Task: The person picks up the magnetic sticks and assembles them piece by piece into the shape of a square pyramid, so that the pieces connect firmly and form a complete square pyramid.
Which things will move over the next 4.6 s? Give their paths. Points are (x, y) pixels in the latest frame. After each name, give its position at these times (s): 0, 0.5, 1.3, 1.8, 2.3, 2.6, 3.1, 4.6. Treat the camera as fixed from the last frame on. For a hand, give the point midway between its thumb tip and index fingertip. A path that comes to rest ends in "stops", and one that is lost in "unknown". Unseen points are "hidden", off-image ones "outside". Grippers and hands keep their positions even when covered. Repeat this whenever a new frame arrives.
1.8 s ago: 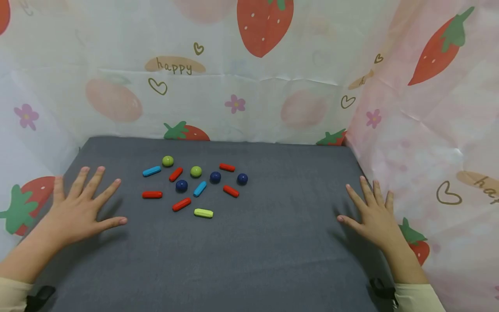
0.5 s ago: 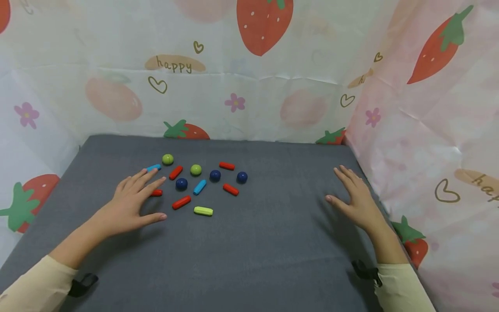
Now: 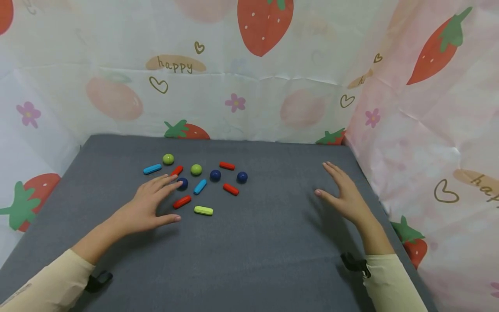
lime green magnetic stick: (203, 211) (203, 211) (203, 211) (203, 211) (203, 211) (203, 210) (203, 210) (218, 202)
left hand: (184, 198) (194, 200) (204, 202) (204, 205) (206, 206) (206, 206) (205, 208) (219, 202)
right hand: (311, 177) (302, 173) (277, 168) (263, 168) (250, 170) (244, 171) (239, 173) (244, 177)

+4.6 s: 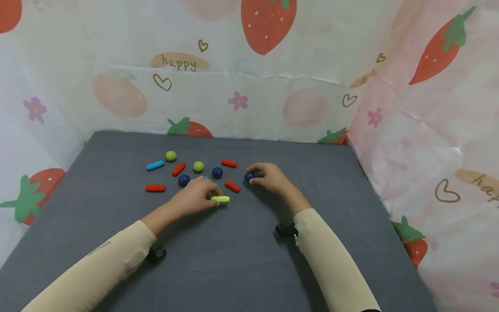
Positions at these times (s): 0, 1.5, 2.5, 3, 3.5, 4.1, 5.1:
lime green magnetic stick: (220, 199) (253, 190) (256, 193) stops
dark blue magnetic ball: (250, 178) (266, 191) (268, 193) stops
left hand: (221, 199) (250, 189) (253, 192) (243, 186) (225, 171) (220, 169) (220, 172)
right hand: (245, 175) (260, 187) (263, 190) stops

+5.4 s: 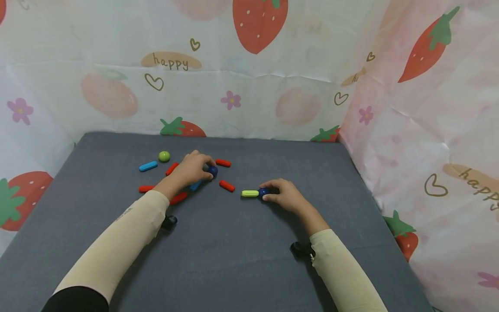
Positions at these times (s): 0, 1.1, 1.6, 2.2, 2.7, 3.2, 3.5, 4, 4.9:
lime green magnetic stick: (249, 193) (249, 196) (246, 199) (245, 202) (249, 203) (252, 206) (255, 206) (258, 206) (260, 206)
dark blue magnetic ball: (264, 193) (263, 196) (260, 198) (258, 202) (262, 205) (264, 214) (265, 217) (263, 220) (263, 220)
dark blue magnetic ball: (212, 172) (217, 187) (224, 197) (230, 203) (235, 199) (241, 197) (246, 196) (253, 194) (255, 193)
left hand: (214, 171) (219, 187) (226, 195) (230, 202) (235, 198) (240, 195) (244, 194) (251, 191) (252, 191)
right hand: (258, 190) (256, 192) (255, 194) (253, 198) (257, 202) (259, 209) (261, 212) (261, 214) (254, 187)

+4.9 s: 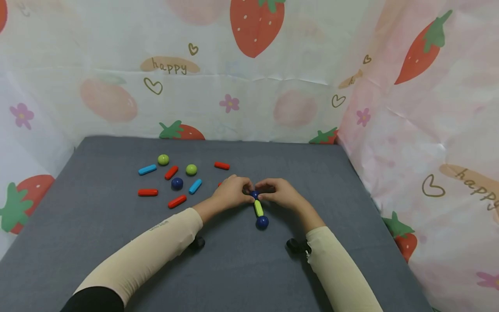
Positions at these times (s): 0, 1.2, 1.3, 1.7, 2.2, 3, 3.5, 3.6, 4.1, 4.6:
red magnetic stick: (220, 184) (220, 184) (220, 184) (224, 189) (224, 190) (237, 191) (240, 193) stops
left hand: (251, 193) (225, 184) (224, 185) (224, 186) (224, 187) (235, 190) stops

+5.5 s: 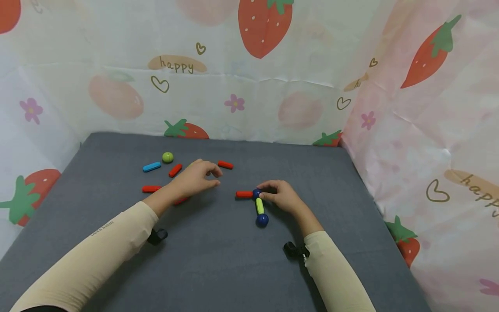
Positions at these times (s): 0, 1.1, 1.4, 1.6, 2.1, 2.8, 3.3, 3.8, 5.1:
dark blue magnetic ball: (181, 182) (181, 182) (181, 182) (181, 182) (181, 181) (186, 177) (199, 180) (214, 186) (231, 195)
left hand: (221, 179) (184, 178) (184, 179) (185, 179) (185, 179) (190, 177) (201, 179) (215, 184) (232, 193)

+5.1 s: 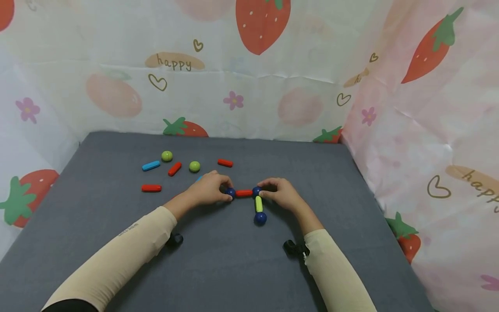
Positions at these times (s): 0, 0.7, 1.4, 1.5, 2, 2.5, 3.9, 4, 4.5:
lime green magnetic stick: (259, 204) (251, 212) (240, 216) (238, 217) (232, 216) stops
dark blue magnetic ball: (260, 218) (245, 225) (226, 224) (223, 223) (216, 218) stops
dark blue magnetic ball: (257, 192) (258, 200) (252, 210) (251, 212) (247, 216) stops
red magnetic stick: (244, 193) (245, 195) (244, 199) (243, 199) (245, 202) stops
dark blue magnetic ball: (231, 193) (232, 190) (237, 187) (238, 187) (244, 190) stops
left hand: (231, 192) (233, 188) (236, 186) (237, 186) (242, 188) (244, 190) (235, 184) (232, 179) (227, 161)
right hand: (255, 188) (256, 196) (251, 204) (250, 206) (246, 210) (252, 191) (244, 188) stops

